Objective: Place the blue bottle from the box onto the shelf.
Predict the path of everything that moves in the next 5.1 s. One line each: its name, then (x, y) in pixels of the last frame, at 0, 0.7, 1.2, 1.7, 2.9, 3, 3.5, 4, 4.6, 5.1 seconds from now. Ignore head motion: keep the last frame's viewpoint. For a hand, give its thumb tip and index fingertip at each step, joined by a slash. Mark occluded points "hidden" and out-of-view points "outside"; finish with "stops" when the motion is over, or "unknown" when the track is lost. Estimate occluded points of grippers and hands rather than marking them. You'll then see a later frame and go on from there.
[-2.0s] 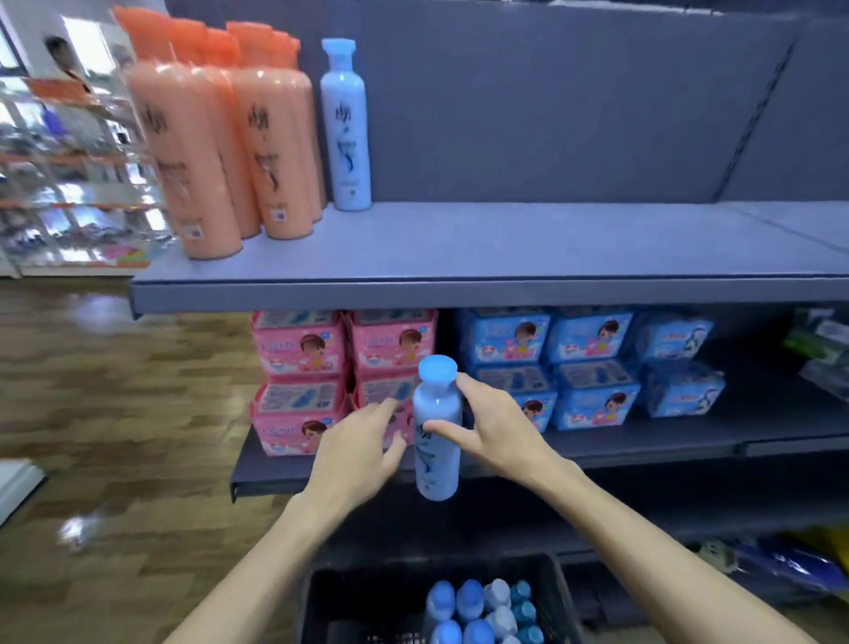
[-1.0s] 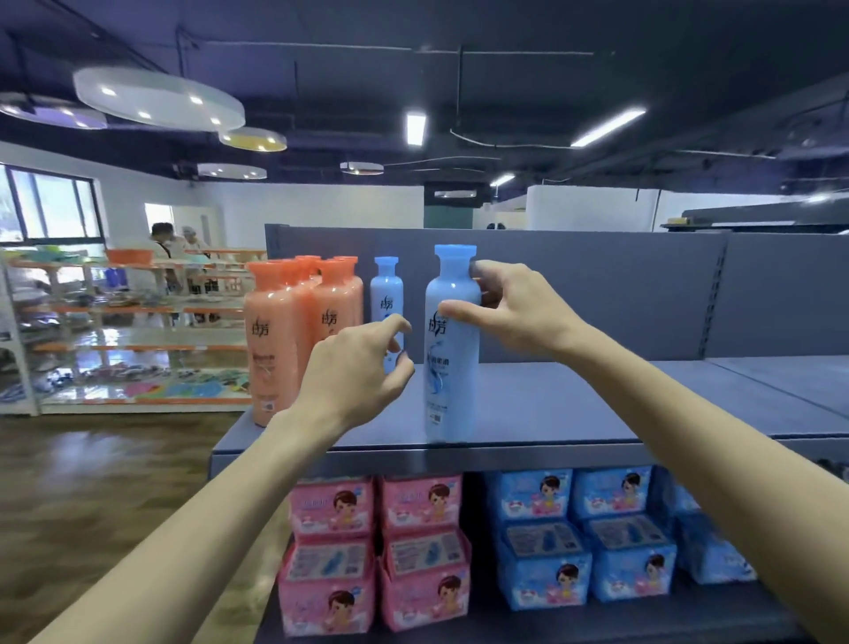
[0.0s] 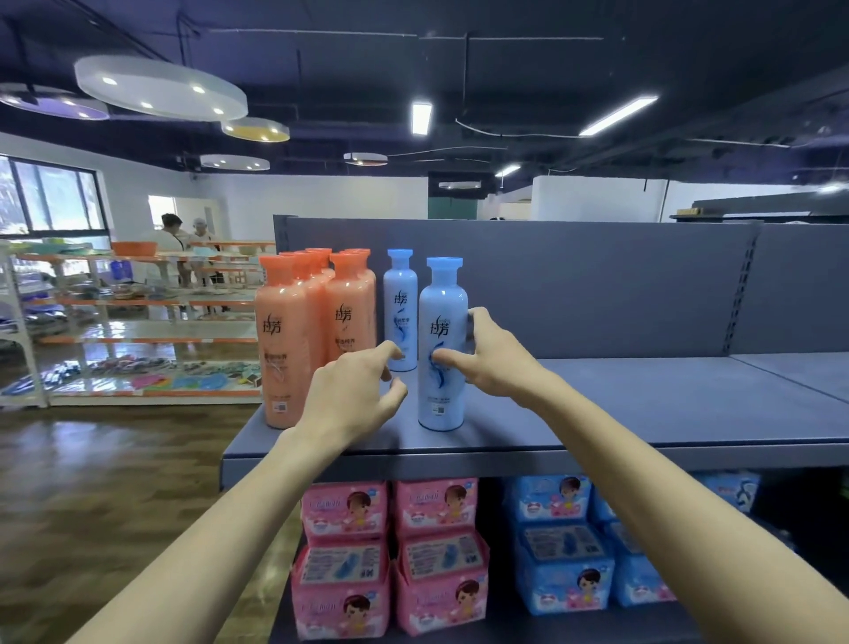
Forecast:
light blue shampoo bottle: (442, 345) (405, 324) (403, 320) (403, 319) (398, 334) stops
left hand: (399, 375)/(400, 353) (390, 370)/(390, 356) (388, 367)/(389, 354) (391, 374)/(391, 359) outside/(503, 639) outside outside outside outside outside
right hand: (434, 352)/(455, 329) (399, 330)/(413, 313) (399, 325)/(412, 309) (393, 339)/(417, 332) outside/(546, 611) outside outside outside outside outside

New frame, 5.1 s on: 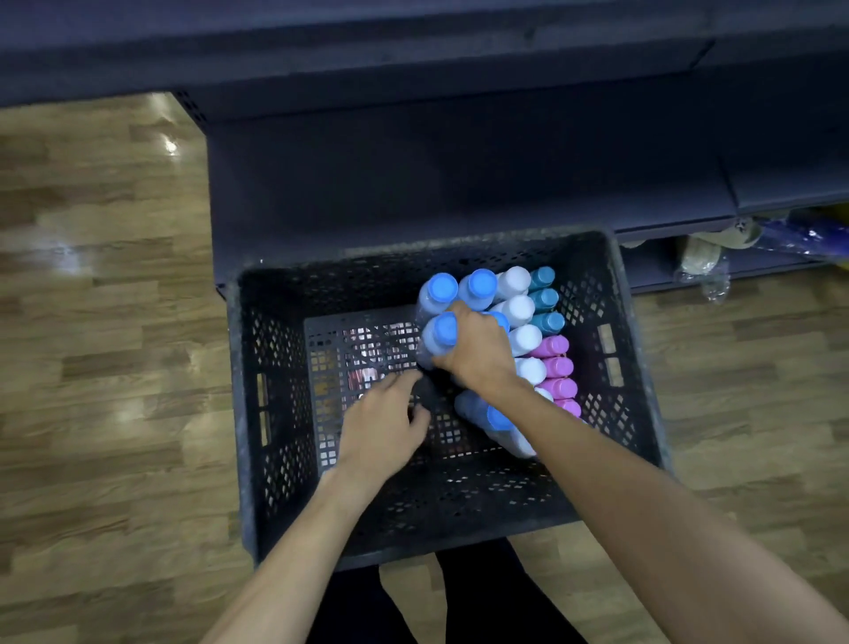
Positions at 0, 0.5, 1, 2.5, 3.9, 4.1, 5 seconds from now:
light blue shampoo bottle: (438, 337) (480, 246) hidden hidden hidden hidden hidden
left hand: (419, 402)/(419, 369) (413, 327)/(407, 257) unknown
right hand: (440, 350)/(450, 320) (469, 266)/(495, 184) unknown

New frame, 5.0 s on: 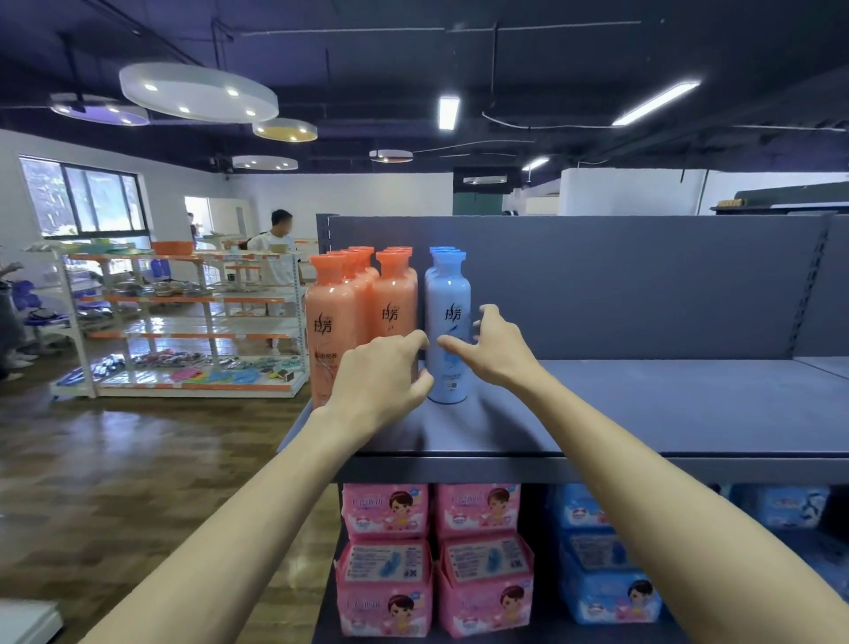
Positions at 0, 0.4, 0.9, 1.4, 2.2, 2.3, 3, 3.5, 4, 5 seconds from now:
light blue shampoo bottle: outside outside outside outside outside outside outside outside (541, 471) (476, 356)
left hand: (425, 366)/(424, 348) (451, 399)/(451, 378) outside/(529, 612) outside outside outside outside outside (475, 483)/(476, 442) (439, 395)/(439, 368)
right hand: (442, 338)/(477, 320) (473, 354)/(498, 317) (551, 600)/(564, 550) outside outside outside outside outside (525, 444)/(563, 425) (456, 317)/(499, 306)

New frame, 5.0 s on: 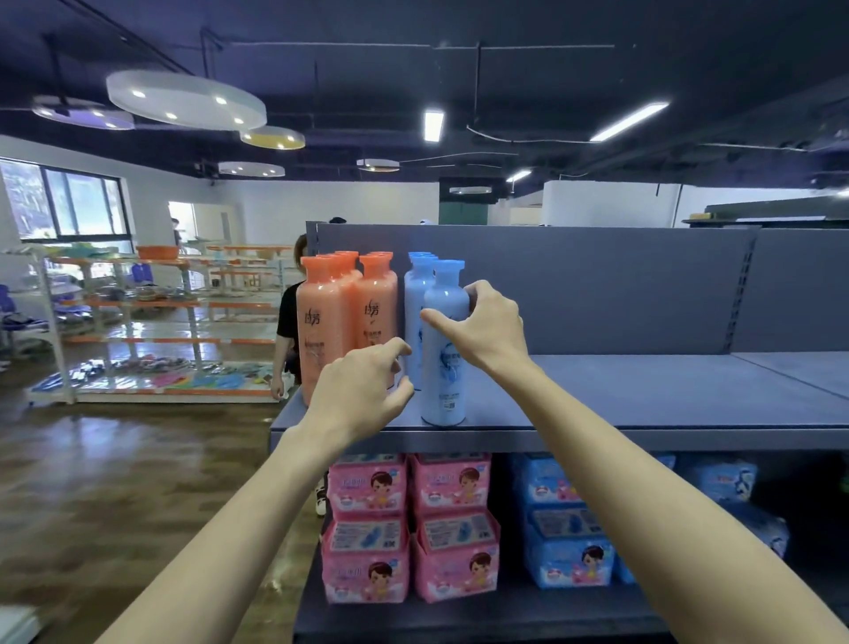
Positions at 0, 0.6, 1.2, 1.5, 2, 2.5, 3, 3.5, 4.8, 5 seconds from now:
light blue shampoo bottle: (444, 345) (432, 339) (429, 336) (429, 336) (427, 333) (415, 326) stops
left hand: (409, 374)/(410, 353) (406, 379)/(406, 359) (399, 373)/(400, 354) (398, 375)/(400, 355) (392, 384)/(391, 363) (424, 429)/(425, 406) (473, 608)/(469, 574) outside outside outside
right hand: (424, 310)/(462, 301) (413, 378)/(444, 360) (410, 370)/(441, 359) (409, 370)/(441, 358) (414, 375)/(448, 365) (456, 418)/(482, 388) (492, 584)/(512, 549) outside outside outside

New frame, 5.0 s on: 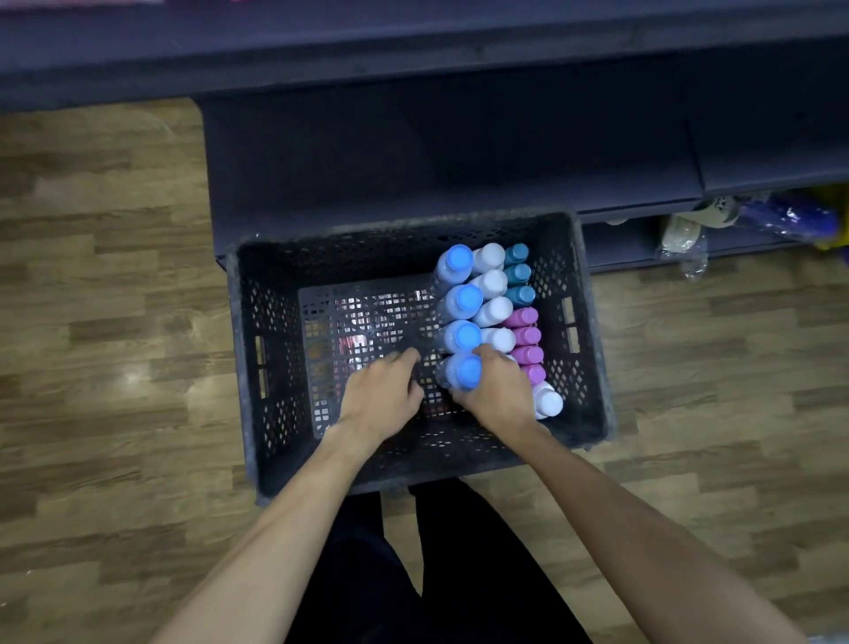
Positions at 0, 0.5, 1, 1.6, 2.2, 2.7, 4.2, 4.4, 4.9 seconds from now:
light blue shampoo bottle: (460, 370) (461, 282) outside hidden hidden hidden hidden hidden hidden
left hand: (413, 378)/(415, 357) (393, 288)/(396, 253) outside unknown
right hand: (455, 386)/(474, 357) (454, 305)/(475, 249) unknown

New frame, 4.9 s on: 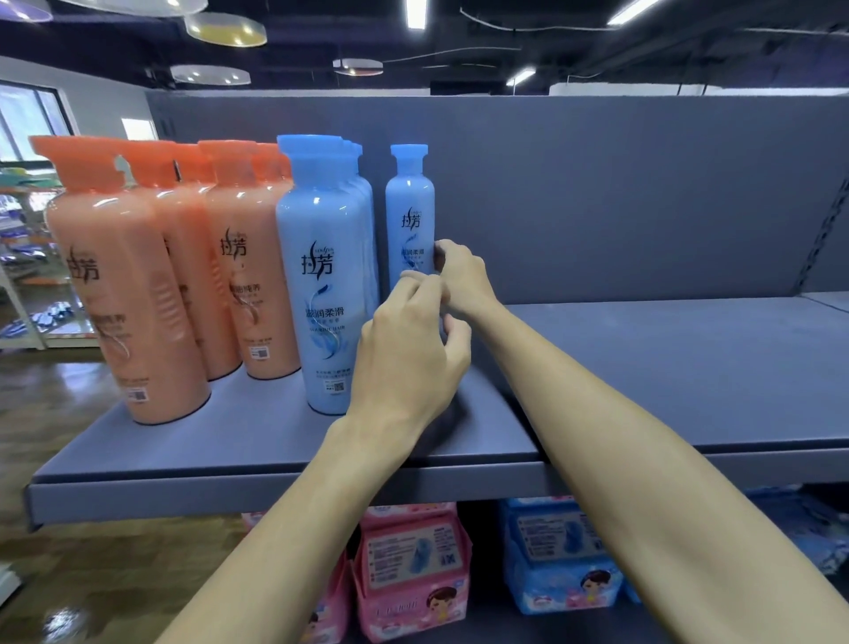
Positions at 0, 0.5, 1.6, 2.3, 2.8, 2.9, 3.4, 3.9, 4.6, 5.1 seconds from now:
light blue shampoo bottle: outside outside outside outside outside outside outside outside outside (704, 473)
left hand: (448, 314)/(448, 305) (443, 340)/(438, 319) outside outside outside outside outside outside outside (507, 470)/(512, 430)
right hand: (417, 276)/(426, 265) (408, 277)/(448, 248) outside/(594, 631) outside outside outside outside outside outside (663, 333)/(663, 293)

